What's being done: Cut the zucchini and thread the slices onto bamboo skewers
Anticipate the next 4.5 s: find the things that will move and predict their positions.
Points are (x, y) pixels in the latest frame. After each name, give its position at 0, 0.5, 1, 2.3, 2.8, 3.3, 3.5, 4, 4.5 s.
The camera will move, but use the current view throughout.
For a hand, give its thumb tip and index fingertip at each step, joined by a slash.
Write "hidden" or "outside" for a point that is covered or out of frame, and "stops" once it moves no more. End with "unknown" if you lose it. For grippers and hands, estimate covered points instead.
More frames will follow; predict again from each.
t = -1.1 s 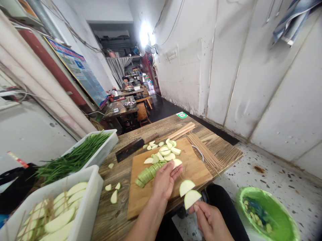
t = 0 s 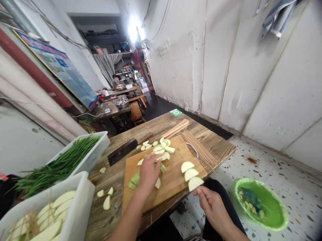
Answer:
bamboo skewer with zucchini slices: (192, 175) (193, 177) (194, 177) (184, 189) (182, 190) (183, 190) (184, 190) stops
half-moon zucchini slice: (187, 166) (189, 168) (190, 167) (177, 178) (176, 180) (177, 180) (178, 179) stops
half-moon zucchini slice: (170, 150) (172, 150) hidden (165, 160) (165, 163) (166, 164) (168, 163) (171, 163) (173, 165)
left hand: (162, 160)/(164, 156) (170, 157)/(172, 160) unknown
right hand: (197, 190)/(196, 200) (199, 191)/(198, 202) (200, 191)/(199, 200) (193, 206)/(194, 217) (191, 206)/(192, 218) (192, 208)/(192, 219) (192, 206)/(192, 218) (192, 204)/(191, 217) (191, 203)/(192, 215)

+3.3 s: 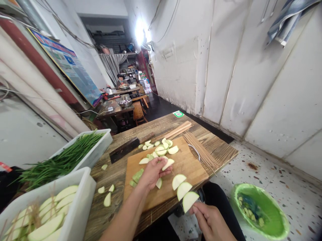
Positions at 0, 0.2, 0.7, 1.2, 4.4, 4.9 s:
half-moon zucchini slice: (168, 164) (170, 163) (173, 163) (175, 165) hidden hidden
left hand: (167, 160)/(167, 159) (169, 159)/(168, 158) (171, 161)/(172, 160) (173, 163)/(174, 162) unknown
right hand: (193, 209)/(193, 220) (193, 207)/(193, 219) (193, 205)/(192, 218) (192, 204)/(193, 216) (188, 192)/(185, 186) (208, 151)/(209, 148)

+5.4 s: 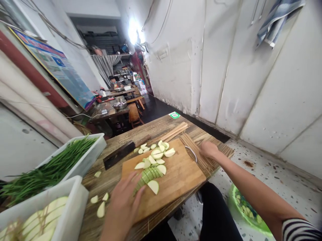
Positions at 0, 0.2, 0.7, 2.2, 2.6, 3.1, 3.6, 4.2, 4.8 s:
half-moon zucchini slice: hidden hidden hidden (161, 166) (161, 167) (164, 168) (166, 170) (167, 171) (171, 173)
left hand: (140, 190)/(141, 174) (166, 163)/(171, 156) (174, 157)/(177, 158) (157, 166)/(158, 163) (158, 167)/(159, 164) (160, 168)/(161, 165) (163, 170)/(165, 166) (163, 166)/(167, 164) (169, 167)/(171, 167)
right hand: (200, 150)/(201, 147) (201, 152)/(201, 150) (200, 152)/(200, 151) (189, 205)/(180, 202) (189, 207)/(179, 196) (189, 206)/(180, 196) (187, 205)/(179, 197) (179, 199)/(174, 201) (180, 199)/(174, 202)

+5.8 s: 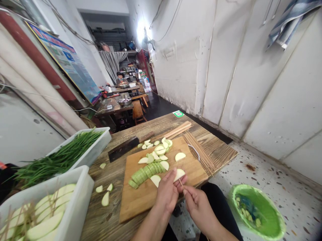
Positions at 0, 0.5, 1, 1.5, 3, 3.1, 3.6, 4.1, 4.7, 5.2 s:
bamboo skewer: (184, 189) (187, 192) (202, 184) (196, 182) (190, 186) (189, 186) (190, 186) (189, 186) (193, 181) (195, 176)
half-moon zucchini slice: (179, 174) (183, 175) (198, 176) (197, 184) (194, 193) (194, 193) (194, 192) (192, 189) (192, 179) (196, 179)
half-moon zucchini slice: (180, 156) (180, 156) (181, 156) (181, 157) (173, 161) (173, 161) (175, 162) (177, 165) (189, 171) (192, 170)
left hand: (176, 168)/(179, 169) (181, 170)/(183, 171) (182, 160)/(180, 153) (180, 156)/(179, 153) (172, 157)/(173, 157) (173, 157)/(173, 157) (174, 158)/(176, 159) (177, 162)/(179, 162) (183, 164)/(186, 164) (164, 153)/(159, 148)
right hand: (182, 189)/(176, 197) (186, 191)/(184, 200) (199, 181)/(195, 187) (199, 191)/(196, 199) (197, 198)/(192, 208) (196, 199)/(192, 209) (196, 199)/(193, 209) (193, 194)/(191, 205) (194, 186)/(192, 193) (197, 184)/(194, 192)

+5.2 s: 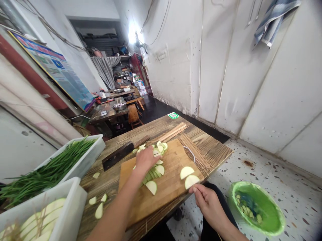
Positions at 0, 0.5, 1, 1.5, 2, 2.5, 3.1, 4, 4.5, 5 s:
bamboo skewer: (190, 178) (187, 180) (182, 190) (181, 191) (181, 191) (181, 191) (182, 190) (183, 182) (190, 176) (184, 182)
half-moon zucchini slice: (192, 181) (189, 183) (185, 194) (185, 196) (185, 196) (184, 197) (185, 195) (187, 188) (194, 184) (190, 191)
half-moon zucchini slice: (187, 172) (183, 174) (179, 184) (178, 186) (178, 186) (178, 187) (178, 185) (181, 178) (189, 174) (183, 180)
half-moon zucchini slice: (149, 159) (153, 155) (164, 164) (164, 165) (164, 166) (164, 167) (168, 169) (177, 171) (184, 167) (178, 173)
half-moon zucchini slice: hidden hidden hidden hidden hidden hidden hidden (155, 151) (157, 148) (170, 161)
left hand: (159, 157)/(154, 152) (158, 154)/(160, 154) (163, 162)/(166, 160) (163, 162)/(164, 161) (163, 163)/(163, 162) (163, 163)/(163, 163) (167, 165)/(167, 166) (176, 167)/(177, 168) (163, 154)/(166, 154) (169, 160)/(169, 157)
right hand: (193, 187)/(190, 195) (191, 190)/(188, 199) (188, 202)/(189, 215) (187, 203)/(188, 216) (187, 204)/(187, 216) (187, 203)/(187, 216) (187, 202)/(186, 214) (188, 193)/(187, 203) (196, 190)/(193, 199) (192, 197)/(191, 208)

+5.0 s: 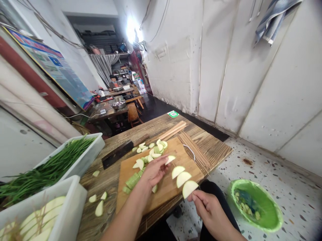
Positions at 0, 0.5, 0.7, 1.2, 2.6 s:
half-moon zucchini slice: (170, 159) (170, 161) (170, 161) (173, 163) (175, 164)
left hand: (168, 159)/(169, 155) (168, 160)/(169, 158) (168, 160)/(169, 159) (171, 163)/(172, 161) (174, 164)/(175, 163)

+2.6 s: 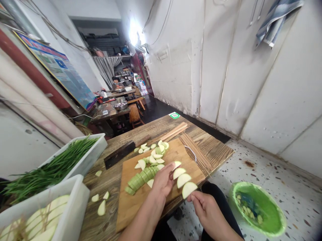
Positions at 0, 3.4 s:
left hand: (175, 164)/(176, 163) (137, 193)/(141, 182)
right hand: (191, 196)/(191, 206) (200, 150)/(201, 147)

